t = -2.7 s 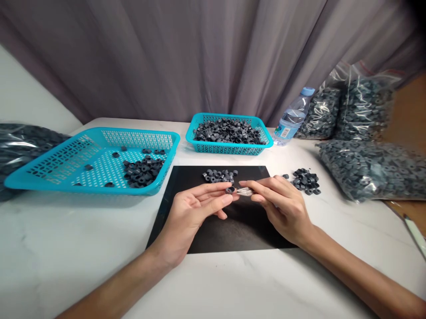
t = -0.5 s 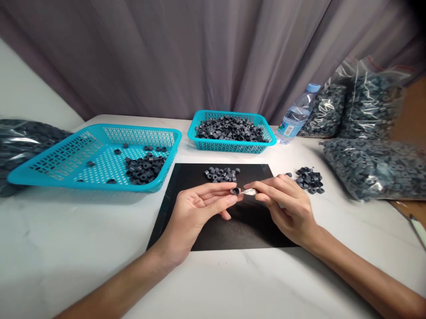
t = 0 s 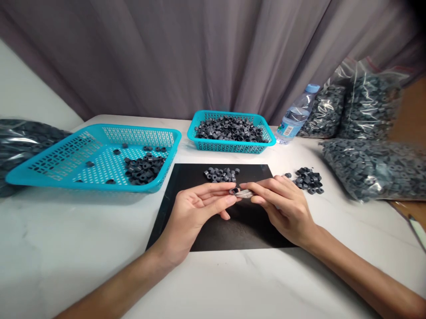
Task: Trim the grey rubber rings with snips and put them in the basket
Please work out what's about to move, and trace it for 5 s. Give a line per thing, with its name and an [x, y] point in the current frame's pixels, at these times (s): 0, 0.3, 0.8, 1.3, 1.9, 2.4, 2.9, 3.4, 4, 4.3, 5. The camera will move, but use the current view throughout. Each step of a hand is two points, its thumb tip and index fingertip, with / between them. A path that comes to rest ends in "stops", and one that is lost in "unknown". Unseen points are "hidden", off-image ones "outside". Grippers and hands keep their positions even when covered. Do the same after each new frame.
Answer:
small metal snips with pink handles: [246, 193] [246, 194] [246, 193] [247, 191] [247, 192] [247, 190] [249, 188] [247, 190] [247, 193] [248, 192] [256, 183]
right hand: [254, 198]/[241, 185] [254, 198]/[243, 187] [255, 197]/[244, 187] [255, 197]/[244, 186] [255, 197]/[245, 188] [256, 195]/[243, 182] [258, 193]/[245, 180] [257, 195]/[243, 181] [256, 197]/[243, 185] [257, 197]/[244, 185] [263, 187]/[251, 180]

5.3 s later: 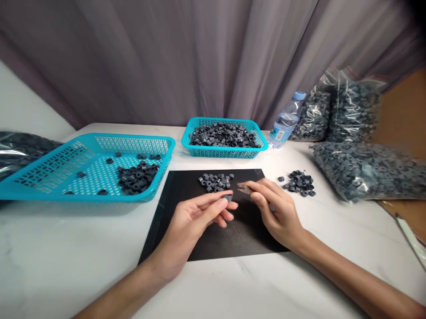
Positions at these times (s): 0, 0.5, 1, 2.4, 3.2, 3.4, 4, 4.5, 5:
small metal snips with pink handles: [246, 190] [240, 194] [239, 197] [248, 208] [288, 173] [283, 175] [277, 168] [255, 187] [245, 193]
left hand: [229, 199]/[234, 191] [232, 200]/[238, 196] [230, 200]/[236, 192] [233, 205]/[239, 204] [204, 191]/[207, 186] [202, 191]/[211, 184] [199, 190]/[204, 193] [219, 202]/[224, 197] [232, 212]/[235, 200]
right hand: [254, 195]/[242, 187] [247, 199]/[238, 193] [247, 201]/[235, 194] [234, 213]/[232, 210] [289, 177]/[291, 179] [283, 178]/[288, 182] [274, 171]/[270, 175] [242, 191]/[237, 202] [231, 209]/[232, 207]

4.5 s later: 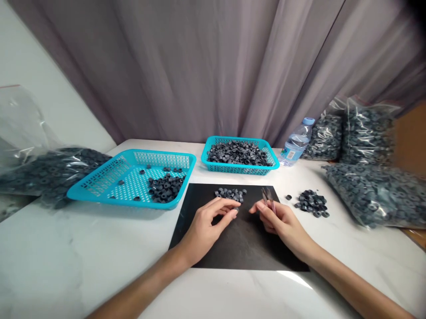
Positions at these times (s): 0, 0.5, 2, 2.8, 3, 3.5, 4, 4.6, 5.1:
small metal snips with pink handles: [269, 201] [260, 207] [264, 209] [263, 209] [263, 207] [262, 208] [261, 210] [263, 210] [263, 202]
left hand: [236, 212]/[240, 209] [248, 223]/[250, 212] [249, 223]/[245, 217] [250, 224]/[248, 218] [248, 217]/[248, 218] [246, 216]/[247, 219] [249, 219]/[247, 215] [249, 221]/[252, 213] [247, 218]/[247, 210]
right hand: [257, 205]/[252, 215] [247, 220]/[247, 218] [251, 220]/[248, 220] [251, 217]/[253, 222] [251, 218]/[253, 223] [250, 218]/[253, 223] [250, 220]/[253, 223] [254, 217]/[254, 223] [263, 208]/[254, 194]

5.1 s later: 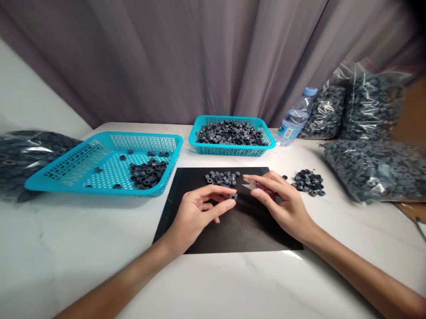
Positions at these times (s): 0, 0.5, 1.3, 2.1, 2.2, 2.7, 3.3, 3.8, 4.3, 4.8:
small metal snips with pink handles: [254, 185] [246, 192] [244, 195] [243, 194] [244, 194] [244, 195] [244, 194] [246, 194] [243, 195] [253, 184]
right hand: [254, 191]/[244, 177] [251, 200]/[241, 184] [250, 201]/[239, 188] [250, 200]/[239, 188] [250, 200]/[239, 189] [250, 201]/[239, 188] [250, 201]/[240, 190] [252, 200]/[241, 187] [250, 200]/[239, 189] [252, 192]/[244, 187]

